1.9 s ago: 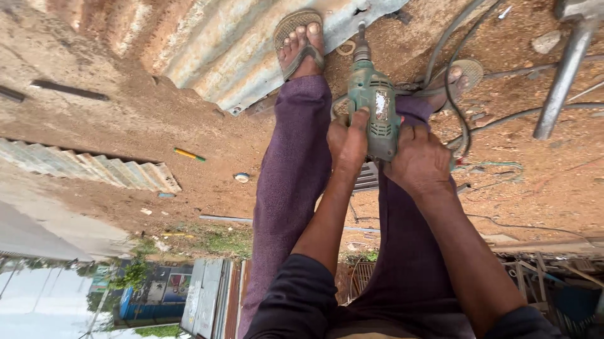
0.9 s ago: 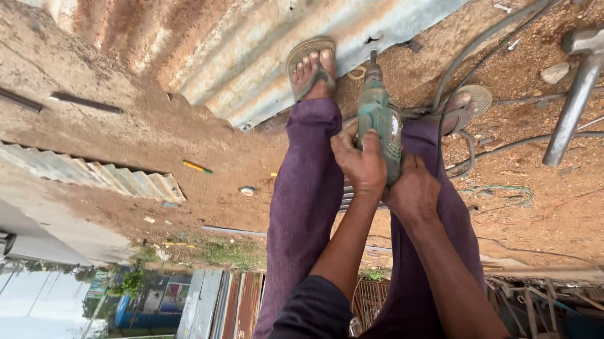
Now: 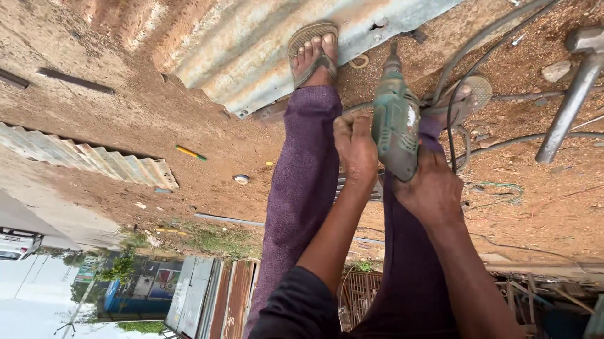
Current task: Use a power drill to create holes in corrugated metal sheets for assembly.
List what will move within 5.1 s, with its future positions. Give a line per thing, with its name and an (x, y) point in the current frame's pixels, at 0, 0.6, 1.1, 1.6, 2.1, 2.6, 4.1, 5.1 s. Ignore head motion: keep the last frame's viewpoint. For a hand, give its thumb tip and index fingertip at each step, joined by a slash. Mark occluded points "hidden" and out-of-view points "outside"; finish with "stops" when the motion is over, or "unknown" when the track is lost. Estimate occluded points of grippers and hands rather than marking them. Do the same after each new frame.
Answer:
green corded power drill: (396, 121) (418, 186) (409, 186) (356, 202) (339, 199) (342, 196) (315, 170) (307, 172)
small silver screw: hidden hidden hidden (307, 136) (303, 135) (305, 129) (297, 96) (287, 101)
left hand: (364, 120)/(361, 120) (386, 145)/(384, 139) (341, 150)/(339, 146) (300, 127)/(310, 124) (296, 125)/(308, 124) (295, 121)/(301, 121) (294, 99)/(305, 95) (284, 105)/(296, 100)
right hand: (401, 180)/(422, 147) (413, 247)/(425, 231) (415, 239)/(428, 226) (365, 241)/(373, 223) (350, 235)/(352, 212) (350, 231)/(353, 209) (327, 211)/(333, 183) (320, 207)/(327, 182)

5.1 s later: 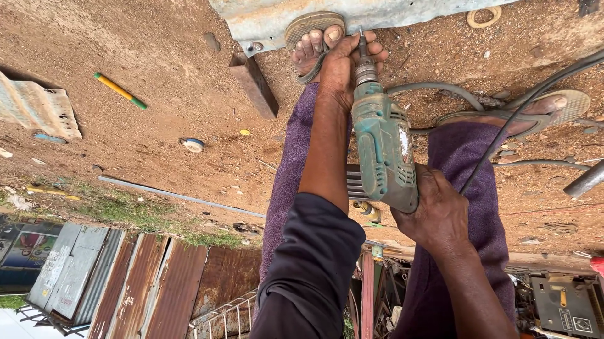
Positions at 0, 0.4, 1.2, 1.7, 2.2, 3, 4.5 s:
green corded power drill: (382, 143) (378, 135) (365, 115) stops
left hand: (354, 36)/(372, 35) (340, 55)/(351, 60) (375, 129)/(339, 118) (370, 127)/(338, 115) stops
right hand: (391, 197)/(416, 164) (384, 196)/(408, 159) (364, 188)/(395, 167) (357, 188)/(397, 162) (365, 186)/(398, 166) stops

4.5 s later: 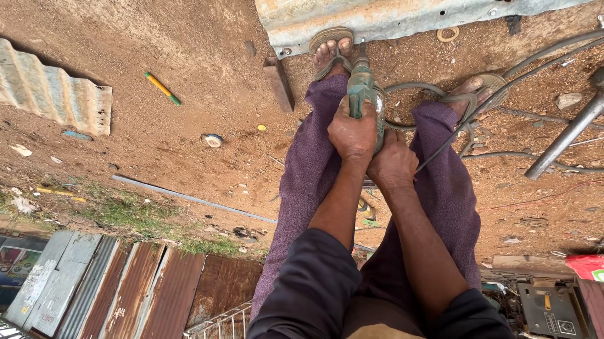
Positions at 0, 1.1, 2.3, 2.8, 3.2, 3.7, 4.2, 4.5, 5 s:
green corded power drill: (364, 99) (365, 99) (368, 97) (365, 101) (365, 99) (364, 98) (367, 96) (373, 87) (365, 107)
left hand: (367, 103)/(344, 98) (363, 102)/(344, 98) (362, 98)/(345, 95) (359, 99)/(344, 95) (361, 99)/(345, 94) (362, 98)/(345, 93) (370, 97)/(351, 91) (374, 94)/(355, 88) (376, 110)/(349, 97)

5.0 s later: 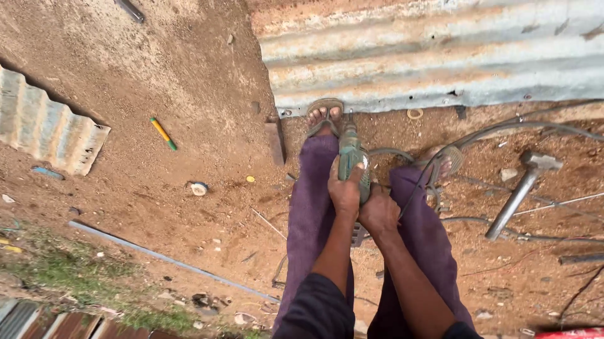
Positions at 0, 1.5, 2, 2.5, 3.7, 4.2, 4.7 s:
green corded power drill: (353, 160) (366, 131) (373, 124) (388, 131) (369, 143) stops
right hand: (360, 196)/(374, 180) (378, 172)/(383, 164) (380, 161)/(379, 159) (385, 170)/(391, 165) (370, 187)/(384, 179) (372, 187)/(385, 179) (371, 180)/(385, 171)

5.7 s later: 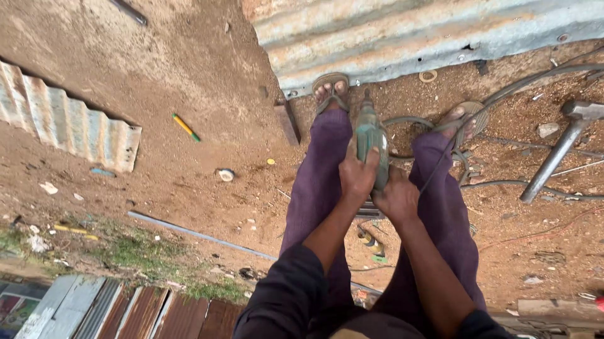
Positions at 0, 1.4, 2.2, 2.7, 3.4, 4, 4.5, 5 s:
green corded power drill: (371, 141) (431, 133) (431, 133) (433, 137) (456, 148) (482, 154) (482, 160) (456, 156)
small silver screw: hidden hidden (418, 107) (415, 77) hidden hidden hidden hidden
left hand: (374, 151)/(352, 138) (326, 88)/(323, 85) (412, 113)/(415, 108) (393, 112)/(367, 72) (494, 78)/(496, 71) (504, 48)/(498, 48) (513, 55)/(513, 56) (423, 127)/(423, 124)
right hand: (375, 186)/(390, 173) (412, 181)/(423, 173) (414, 179)/(421, 169) (416, 182)/(423, 171) (430, 184)/(434, 177) (453, 191)/(454, 185) (452, 193)/(453, 188) (440, 191)/(434, 182)

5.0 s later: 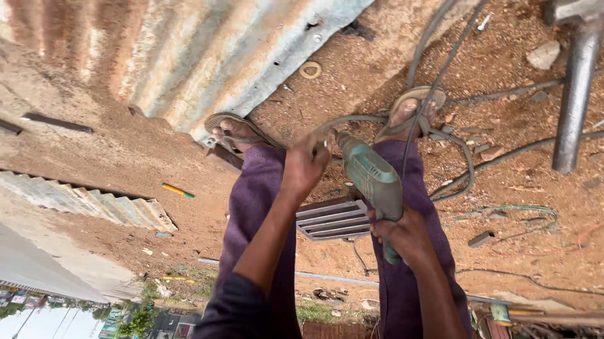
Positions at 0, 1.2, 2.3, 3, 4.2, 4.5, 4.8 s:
green corded power drill: (372, 175) (302, 120) stops
small silver screw: (326, 144) (293, 187) (304, 209) (292, 198) (271, 181) (273, 183) (263, 186)
left hand: (326, 146)/(328, 141) (289, 193)/(296, 192) (305, 212)/(305, 209) (294, 205)/(295, 204) (272, 184)/(275, 179) (274, 185)/(278, 179) (268, 187)/(267, 182)
right hand: (375, 224)/(372, 210) (284, 118)/(289, 108) (332, 92)/(334, 90) (294, 157)/(295, 152) (275, 187)/(271, 178) stops

